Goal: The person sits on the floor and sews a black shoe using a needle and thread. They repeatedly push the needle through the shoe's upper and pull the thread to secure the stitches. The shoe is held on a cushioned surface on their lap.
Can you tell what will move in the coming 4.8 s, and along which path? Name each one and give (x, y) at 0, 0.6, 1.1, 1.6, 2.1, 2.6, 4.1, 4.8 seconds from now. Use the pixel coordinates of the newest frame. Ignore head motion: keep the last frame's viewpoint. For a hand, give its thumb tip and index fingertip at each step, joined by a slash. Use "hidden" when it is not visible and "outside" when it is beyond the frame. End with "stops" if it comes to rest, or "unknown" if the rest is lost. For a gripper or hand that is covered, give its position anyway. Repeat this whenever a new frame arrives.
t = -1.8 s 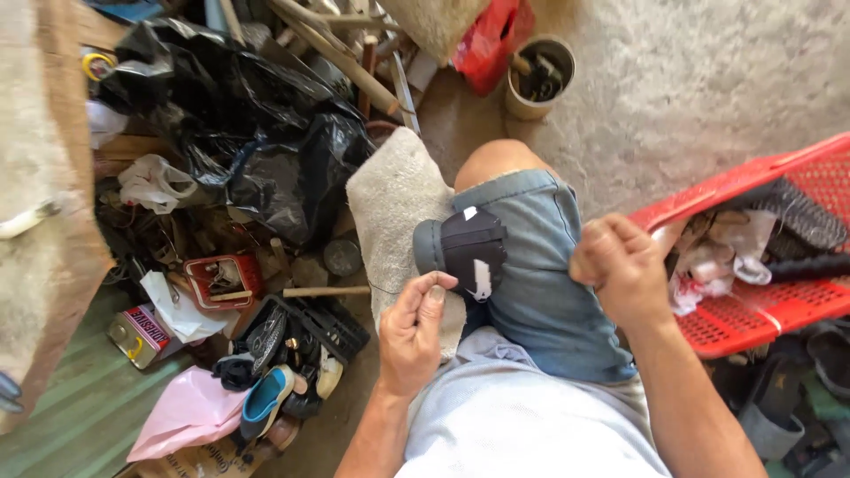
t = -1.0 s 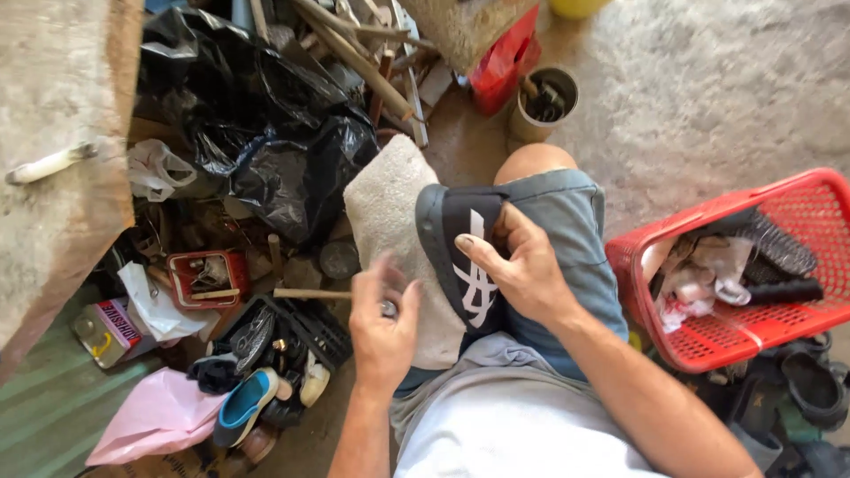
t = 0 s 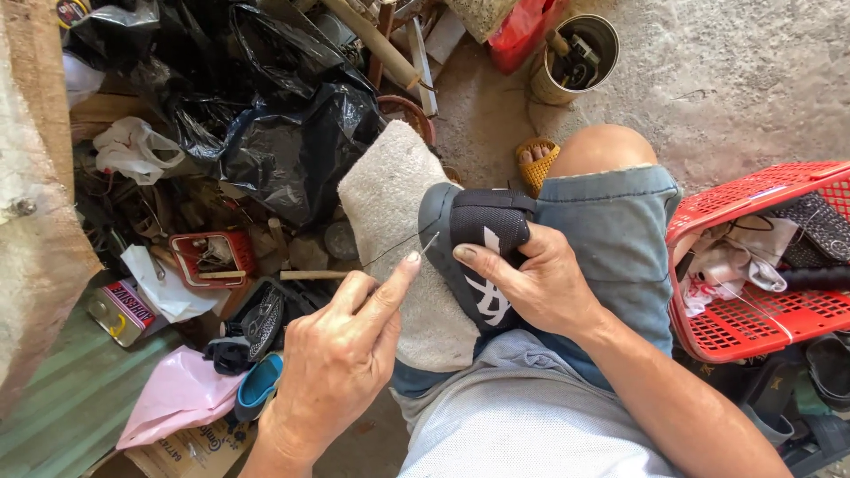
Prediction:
black sneaker with white stripes: (475, 248) (470, 251) (477, 255) (480, 253) (474, 252) (481, 250) (467, 287) (459, 292)
sewing awl with metal needle: (422, 251) (418, 275) (430, 282) (434, 279) (429, 266) (436, 260) hidden (402, 291)
black sewing thread: (398, 243) (398, 243) (398, 243) (398, 243) (398, 243) hidden (493, 258) (384, 264)
left hand: (388, 300)/(413, 257) (390, 330)/(410, 282) (399, 336)/(422, 291) (401, 332)/(426, 288) (402, 315)/(425, 268) (391, 300)/(440, 262) (382, 314)/(405, 289) (387, 307)/(397, 291)
right hand: (462, 253)/(478, 266) (456, 273)/(461, 267) (467, 276)/(486, 284) (468, 275)/(472, 271) (453, 278)/(469, 280) (458, 278)/(488, 296) (686, 270)/(665, 253) (499, 284)/(488, 280)

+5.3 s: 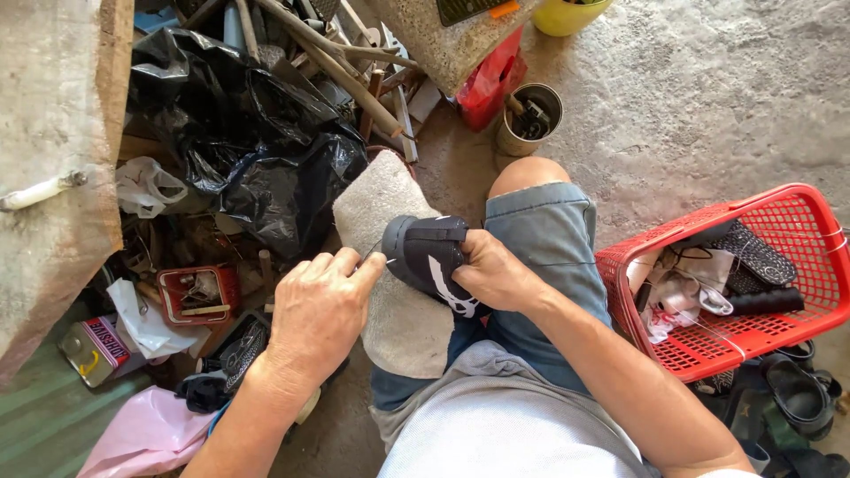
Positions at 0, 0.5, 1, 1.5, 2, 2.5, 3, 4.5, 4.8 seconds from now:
black sneaker with white stripes: (430, 259) (455, 257) (454, 261) (467, 264) (455, 262) (450, 260) (415, 238) (464, 259) (464, 259)
sewing awl with metal needle: (386, 263) (409, 243) (372, 262) (381, 280) (388, 297) (395, 294) hidden hidden hidden
black sewing thread: hidden hidden hidden hidden (392, 248) (391, 247) (390, 253) (395, 287) hidden
left hand: (363, 273)/(375, 270) (399, 252)/(394, 252) (407, 271)/(344, 277) (428, 290)/(380, 293) (398, 289)/(390, 292) (421, 274)/(423, 266) (395, 295)/(375, 342) (301, 324)/(290, 305) (432, 293)/(436, 277)
right hand: (441, 270)/(417, 262) (483, 244)/(469, 243) (481, 251)/(477, 256) (598, 211)/(586, 197) (444, 279)/(442, 225) (427, 273)/(421, 222) (402, 267)/(406, 215) (509, 258)/(512, 228) (581, 250)/(573, 276)

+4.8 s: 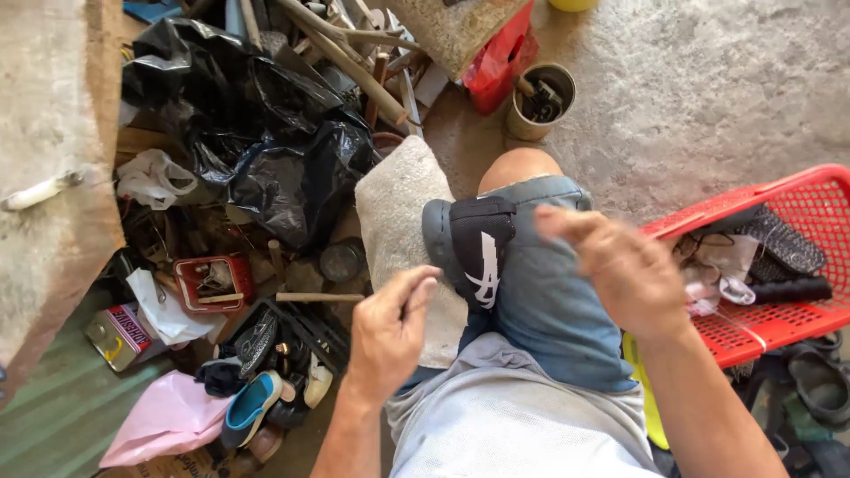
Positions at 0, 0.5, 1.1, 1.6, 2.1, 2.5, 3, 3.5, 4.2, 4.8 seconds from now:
black sneaker with white stripes: (470, 252) (470, 252) (467, 247) (458, 259) (459, 252) (459, 245) (457, 241) (463, 240) (472, 244) (448, 279)
sewing awl with metal needle: hidden hidden (409, 318) (361, 318) (405, 243) (412, 227) (413, 220) (377, 235) (393, 225) (391, 238)
black sewing thread: hidden hidden hidden (415, 310) (415, 310) (415, 310) (415, 310) (415, 310) (415, 310) (406, 339)
left hand: (433, 287)/(438, 270) (460, 271)/(474, 258) (430, 293)/(443, 280) (380, 332)/(361, 296) (380, 286)/(395, 250) (382, 279)/(400, 235) (391, 275)/(409, 225) (386, 255)/(426, 218) (402, 241)/(433, 215) (384, 286)/(408, 266)
right hand: (587, 245)/(578, 272) (604, 186)/(610, 213) (496, 276)/(508, 227) (449, 240)/(458, 221) (439, 246)/(444, 242) (441, 242)/(453, 249) (434, 243)/(474, 258) (442, 235)/(458, 237) (455, 248)/(460, 236) (574, 259)/(561, 248)

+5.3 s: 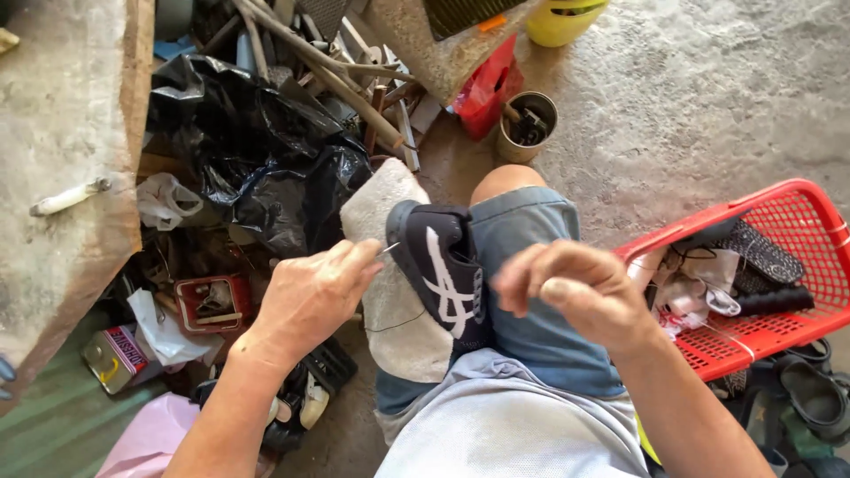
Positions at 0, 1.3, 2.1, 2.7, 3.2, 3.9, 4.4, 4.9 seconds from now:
black sneaker with white stripes: (438, 272) (452, 262) (454, 261) (457, 275) (454, 276) (461, 256) stops
sewing awl with metal needle: (386, 250) (410, 229) (395, 234) (375, 237) (355, 242) (359, 281) (376, 262) (431, 240)
black sewing thread: (396, 324) (410, 307) (410, 307) (407, 301) (401, 299) (405, 306) (413, 305) (416, 301)
left hand: (373, 264)/(379, 248) (413, 240)/(398, 240) (404, 240)/(370, 246) (362, 254)/(357, 241) (344, 260)/(335, 243) (371, 292)/(377, 279) (405, 252)/(403, 227) (437, 228)/(451, 220)
right hand: (529, 285)/(515, 295) (474, 240)/(461, 242) (442, 259)/(438, 214) (414, 249)/(403, 209) (415, 247)/(407, 207) (522, 269)/(506, 246) (581, 236)/(563, 214) (459, 248)/(478, 191)

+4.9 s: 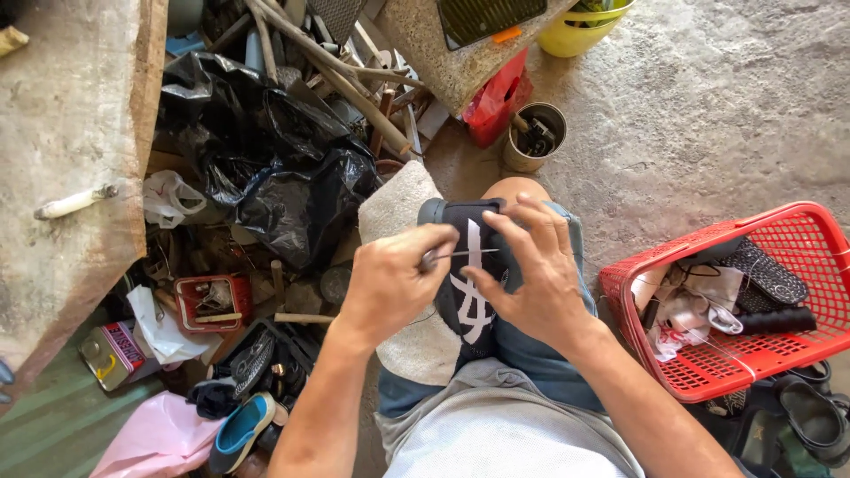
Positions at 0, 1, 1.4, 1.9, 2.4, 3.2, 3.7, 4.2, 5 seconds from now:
black sneaker with white stripes: (467, 276) (460, 277) (455, 297) (453, 303) (463, 274) (463, 274) (463, 274) (454, 288) (465, 278)
sewing awl with metal needle: (436, 258) (383, 291) (368, 291) (357, 304) (337, 318) (389, 278) (397, 271) (377, 274) (401, 249)
left hand: (443, 245)/(457, 238) (420, 286)/(420, 281) (407, 286)/(413, 298) (386, 284)/(395, 305) (366, 295)/(369, 276) (434, 261)/(395, 229) (423, 246)/(422, 240) (408, 254)/(408, 251) (428, 231)/(434, 225)
right hand: (464, 266)/(485, 210) (451, 277)/(466, 206) (423, 270)/(427, 217) (407, 267)/(411, 220) (506, 254)/(501, 250) (621, 244)/(623, 241) (486, 262)/(489, 255) (422, 245)/(430, 232) (456, 236)/(456, 230)

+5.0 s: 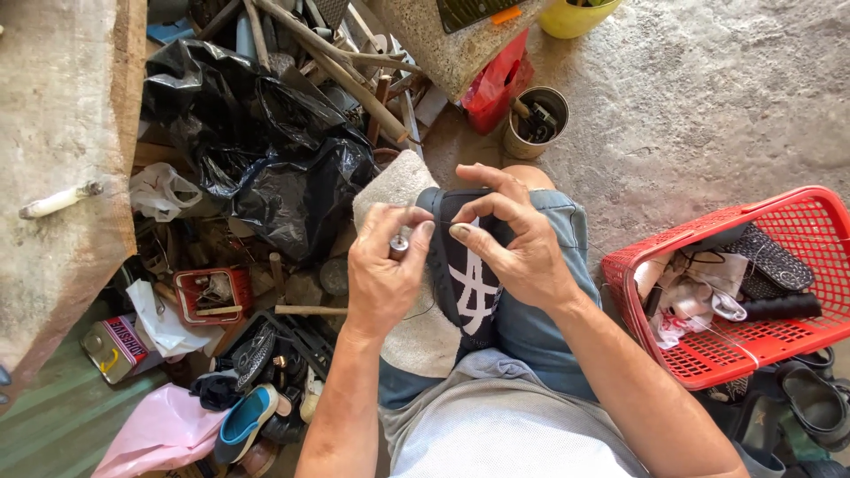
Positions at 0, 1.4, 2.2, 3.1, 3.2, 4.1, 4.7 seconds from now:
sewing awl with metal needle: (398, 243) (388, 297) (358, 302) (387, 261) (383, 257) (220, 447) (398, 280)
black sewing thread: (420, 312) (416, 266) (421, 316) (420, 313) (419, 314) (399, 269) (420, 258)
left hand: (426, 225)/(433, 218) (399, 279)/(393, 264) (401, 285)/(384, 252) (418, 253)/(420, 237) (418, 253)/(421, 242) (247, 425)/(253, 440) (421, 261)/(426, 253)
right hand: (455, 229)/(455, 223) (432, 263)/(456, 194) (558, 236)/(553, 262) (502, 246)/(487, 249) (501, 246)/(490, 249) (612, 239)/(618, 239) (507, 245)/(502, 242)

